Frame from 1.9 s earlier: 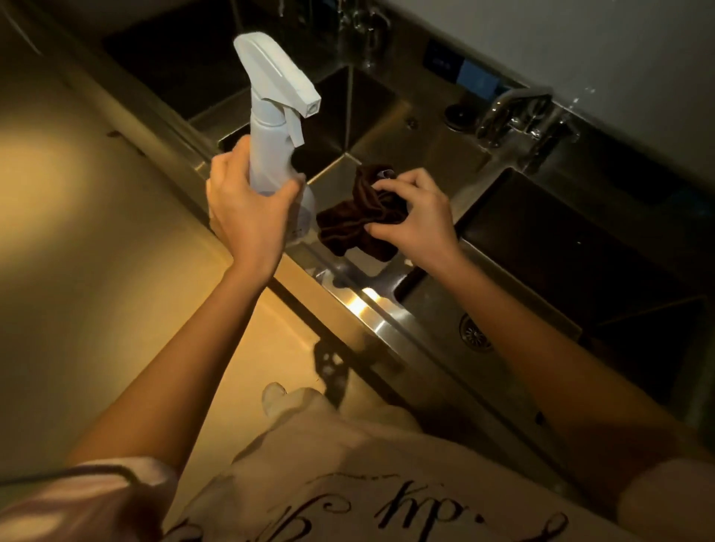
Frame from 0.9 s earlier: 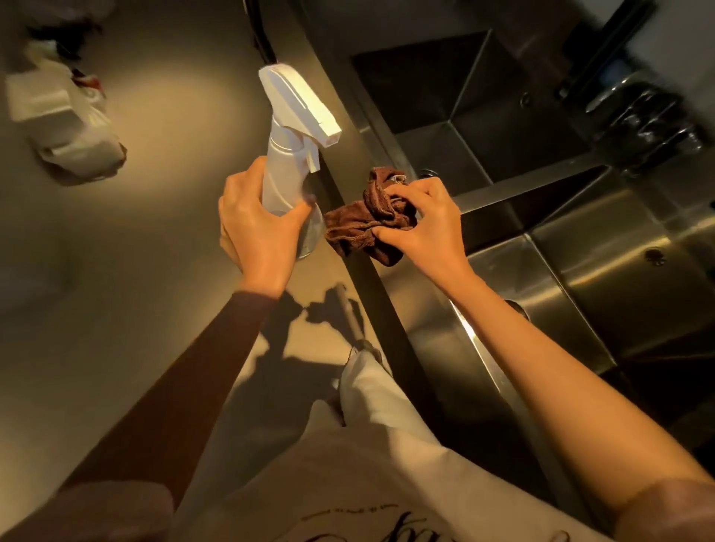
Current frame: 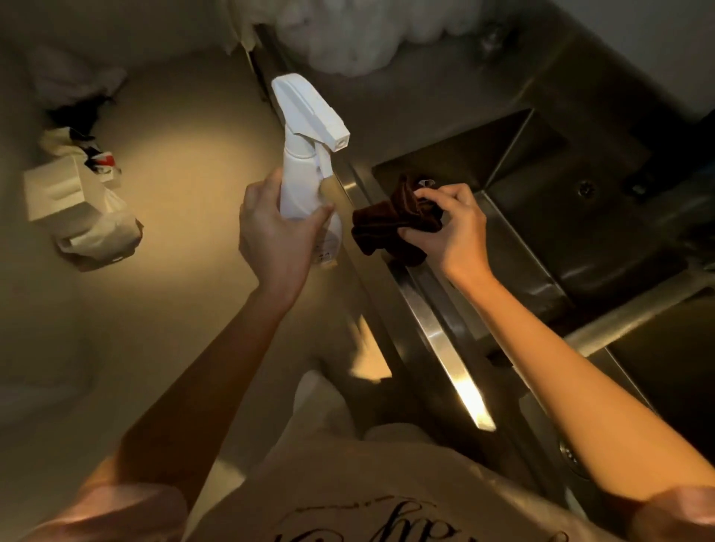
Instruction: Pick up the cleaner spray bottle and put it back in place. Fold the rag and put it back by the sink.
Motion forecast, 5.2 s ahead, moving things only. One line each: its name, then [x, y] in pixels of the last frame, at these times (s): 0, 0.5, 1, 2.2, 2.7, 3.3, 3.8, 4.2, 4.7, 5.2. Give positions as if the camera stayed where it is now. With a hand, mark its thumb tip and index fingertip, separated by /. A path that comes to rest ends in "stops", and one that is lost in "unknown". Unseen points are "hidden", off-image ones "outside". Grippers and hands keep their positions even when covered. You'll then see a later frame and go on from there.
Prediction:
white spray bottle: [306, 177] [284, 72] [348, 26] outside outside [481, 9] [477, 3] [471, 8] stops
dark brown rag: [397, 222] [369, 145] [399, 91] [461, 54] [444, 62] [443, 56] [438, 62] [440, 57] [453, 68] [454, 80]
left hand: [332, 196]/[281, 164] [299, 94]/[269, 53] [354, 38]/[336, 7] outside outside [475, 9]/outside [466, 12]/outside [434, 30]/outside [423, 67]/[477, 48] [457, 60]/[486, 53]
right hand: [403, 229]/[415, 194] [370, 151]/[393, 121] [399, 99]/[423, 74] [455, 58]/[487, 47] [440, 64]/[469, 56] [438, 59]/[467, 51] [433, 65]/[462, 56] [434, 61]/[465, 50] [447, 77]/[489, 73] [462, 78]/[514, 91]

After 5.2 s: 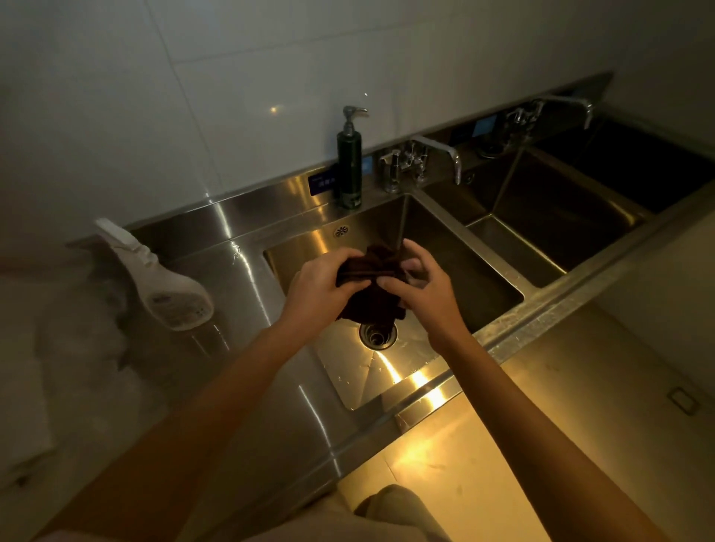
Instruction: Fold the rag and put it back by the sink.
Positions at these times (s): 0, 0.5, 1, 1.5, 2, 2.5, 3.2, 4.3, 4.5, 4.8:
dark brown rag: [373, 287] [368, 299] [371, 298] [376, 309] [374, 297] [380, 295] [348, 298] [368, 314] [367, 320] [393, 377]
left hand: [367, 279]/[366, 255] [377, 255]/[374, 246] [361, 246]/[352, 249] [362, 294]/[345, 263] [351, 275]/[343, 239] [370, 271]/[371, 262] [358, 250]/[365, 244] [344, 292]/[342, 280] [349, 313]/[344, 303] [378, 378]/[377, 366]
right hand: [381, 278]/[399, 242] [378, 309]/[384, 274] [368, 292]/[378, 262] [382, 261]/[369, 261] [388, 244]/[378, 248] [393, 235]/[383, 221] [392, 251]/[388, 242] [395, 275]/[384, 273] [398, 293]/[388, 290] [426, 350]/[412, 343]

